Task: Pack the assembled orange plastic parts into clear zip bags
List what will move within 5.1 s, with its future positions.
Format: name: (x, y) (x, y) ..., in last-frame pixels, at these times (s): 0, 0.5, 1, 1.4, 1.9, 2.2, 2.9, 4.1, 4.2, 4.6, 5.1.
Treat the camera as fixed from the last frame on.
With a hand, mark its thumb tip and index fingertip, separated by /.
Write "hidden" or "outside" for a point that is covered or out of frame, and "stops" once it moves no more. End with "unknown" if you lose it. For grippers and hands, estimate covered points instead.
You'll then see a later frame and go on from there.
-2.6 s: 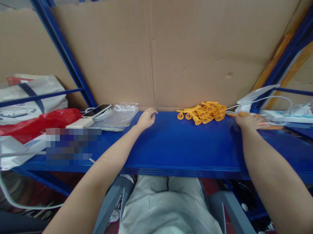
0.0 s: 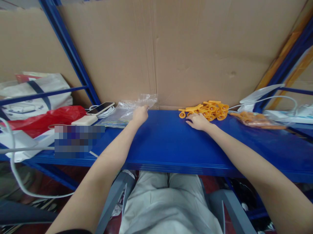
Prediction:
clear zip bag: (137, 107) (159, 116) (158, 115) (157, 115) (156, 115) (156, 115) (157, 115) (158, 115) (158, 115) (159, 114) (163, 116)
orange plastic part: (183, 113) (183, 113) (185, 114) (184, 114) (185, 114) (185, 115) (182, 117) (177, 119) (177, 119) (177, 118) (175, 120)
left hand: (146, 110)/(148, 108) (159, 122)/(164, 121) (153, 123)/(161, 117) (159, 120)/(159, 117) (160, 121)/(160, 118) (161, 121)/(161, 119) (159, 122)/(161, 121) (164, 122)/(170, 120) (165, 123)/(170, 120) (164, 123)/(172, 116) (168, 122)/(178, 115)
right hand: (186, 121)/(185, 120) (189, 119)/(183, 116) (188, 119)/(184, 117) (184, 118)/(184, 119) (184, 118)/(187, 114) (186, 118)/(187, 115) (186, 115)/(184, 112) (181, 119)/(181, 116) (181, 120)/(182, 116) (181, 119)/(181, 116) (177, 124)/(176, 121)

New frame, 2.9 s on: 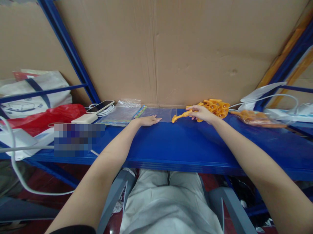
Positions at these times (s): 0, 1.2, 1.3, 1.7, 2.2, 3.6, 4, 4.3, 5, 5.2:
clear zip bag: (157, 114) (158, 114) (158, 114) (159, 113) (163, 115) (174, 117) (171, 118) (167, 117) (161, 116) (162, 116)
orange plastic part: (182, 116) (177, 117) (177, 117) (178, 116) (175, 119) (169, 117) (166, 120) (162, 120) (153, 118) (154, 118)
left hand: (159, 120)/(162, 119) (165, 121)/(171, 118) (165, 121)/(170, 118) (165, 121)/(173, 115) (168, 121)/(178, 113) (158, 116)/(160, 112) (160, 116)/(161, 113) (157, 115)/(158, 110) (145, 116)/(143, 109) (149, 112)/(148, 107)
right hand: (186, 114)/(185, 110) (181, 118)/(182, 115) (182, 118)/(182, 115) (181, 118)/(181, 114) (177, 122)/(177, 120) (177, 122)/(176, 121) (175, 125)/(172, 120) (176, 123)/(172, 119) (194, 119)/(198, 117) (195, 119)/(198, 116)

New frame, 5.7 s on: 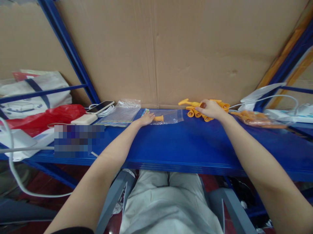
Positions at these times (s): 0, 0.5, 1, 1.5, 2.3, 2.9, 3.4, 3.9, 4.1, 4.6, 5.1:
clear zip bag: (163, 117) (163, 117) (163, 118) (165, 119) (165, 120) (175, 124) (174, 124) (172, 122) (172, 122) (169, 120) (164, 118)
orange plastic part: (156, 119) (156, 119) (157, 121) (158, 122) (158, 124) (166, 128) (164, 126) (165, 125) (164, 125) (160, 124) (156, 122)
orange plastic part: (191, 103) (189, 117) (183, 117) (177, 117) (176, 120) (173, 120) (171, 119) (168, 118) (168, 118) (164, 116) (159, 114)
left hand: (154, 115)/(154, 114) (154, 115)/(154, 114) (154, 117)/(156, 115) (156, 120)/(159, 114) (157, 115)/(159, 113) (163, 112)/(169, 111) (163, 109)/(169, 113) (166, 120)/(168, 117) (166, 119)/(167, 116) (161, 117)/(163, 115) (156, 116)/(157, 113)
right hand: (195, 108)/(199, 108) (195, 117)/(199, 118) (187, 120)/(191, 120) (179, 120)/(186, 120) (180, 123)/(184, 122) (176, 126)/(180, 124) (175, 122)/(176, 118) (175, 124)/(174, 124) (174, 127)/(169, 125) (181, 118)/(176, 118) (191, 117)/(188, 113)

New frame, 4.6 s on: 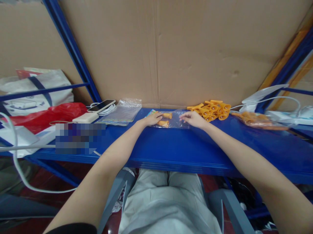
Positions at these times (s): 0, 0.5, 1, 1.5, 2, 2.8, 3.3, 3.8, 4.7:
clear zip bag: (169, 120) (164, 118) (163, 117) (163, 117) (163, 117) (163, 117) (163, 117) (164, 119) (169, 122)
orange plastic part: (165, 116) (160, 114) (158, 113) (158, 114) (158, 114) (158, 114) (158, 114) (160, 115) (164, 117)
orange plastic part: (192, 114) (191, 114) (188, 117) (193, 109) (199, 105) (195, 112) (195, 112) (186, 118) (181, 122)
left hand: (162, 117)/(163, 114) (157, 116)/(158, 113) (155, 115)/(156, 112) (155, 115)/(157, 113) (155, 115)/(157, 113) (156, 115)/(158, 113) (155, 115)/(157, 113) (157, 117)/(159, 115) (162, 116)/(164, 117)
right hand: (182, 118)/(177, 118) (192, 117)/(189, 113) (190, 118)/(183, 115) (190, 111)/(190, 109) (196, 104)/(201, 104) (197, 105)/(197, 109) (194, 102)/(196, 105) (183, 119)/(179, 111) (187, 124)/(187, 125)

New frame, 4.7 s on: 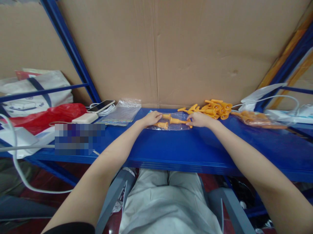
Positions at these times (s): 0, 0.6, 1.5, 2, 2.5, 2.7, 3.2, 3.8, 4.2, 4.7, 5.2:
clear zip bag: (168, 122) (168, 123) (169, 124) (169, 123) (168, 123) (168, 123) (168, 122) (165, 119) (164, 118) stops
orange plastic part: (180, 122) (182, 118) (176, 119) (169, 117) (171, 118) (171, 118) (171, 117) (167, 116) (165, 114) stops
orange plastic part: hidden hidden hidden hidden hidden hidden (190, 112) (190, 112) (190, 113) (195, 104) (186, 121)
left hand: (161, 116)/(163, 117) (162, 115)/(162, 118) (159, 110)/(164, 110) (159, 109)/(162, 110) (160, 118)/(164, 119) (162, 118)/(165, 119) (165, 118)/(165, 120) (161, 117)/(161, 119) (159, 114)/(161, 116) stops
right hand: (187, 123)/(187, 125) (189, 120)/(189, 120) (182, 120)/(184, 121) (177, 121)/(176, 117) (176, 123)/(173, 120) (176, 122)/(174, 120) (170, 127)/(166, 124) (184, 115)/(180, 113) (190, 116)/(190, 113) (191, 105)/(192, 96) (185, 116)/(183, 115)

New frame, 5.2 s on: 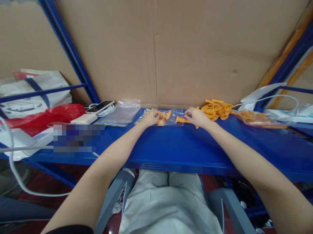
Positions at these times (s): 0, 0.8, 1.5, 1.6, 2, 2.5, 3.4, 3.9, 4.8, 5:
clear zip bag: (163, 118) (164, 118) (168, 118) (168, 118) (169, 119) (170, 119) (170, 118) (166, 117) stops
orange plastic part: (186, 121) (176, 117) (177, 118) (176, 118) (173, 119) (171, 119) (170, 118) (166, 117) stops
orange plastic part: hidden hidden hidden hidden hidden hidden (194, 115) (194, 110) (187, 120) (190, 121)
left hand: (157, 115)/(160, 117) (148, 110)/(149, 110) (153, 111)/(154, 111) (154, 111)/(155, 112) (156, 112)/(157, 112) (156, 113)/(158, 113) (158, 116)/(161, 115) (154, 114)/(157, 112) stops
right hand: (185, 116)/(183, 116) (188, 119)/(186, 117) (184, 120)/(183, 119) (182, 120)/(181, 118) (180, 121)/(177, 120) (182, 121)/(177, 120) (198, 118)/(197, 115) (194, 109)/(197, 105) (184, 119)/(180, 116) (192, 117)/(190, 116)

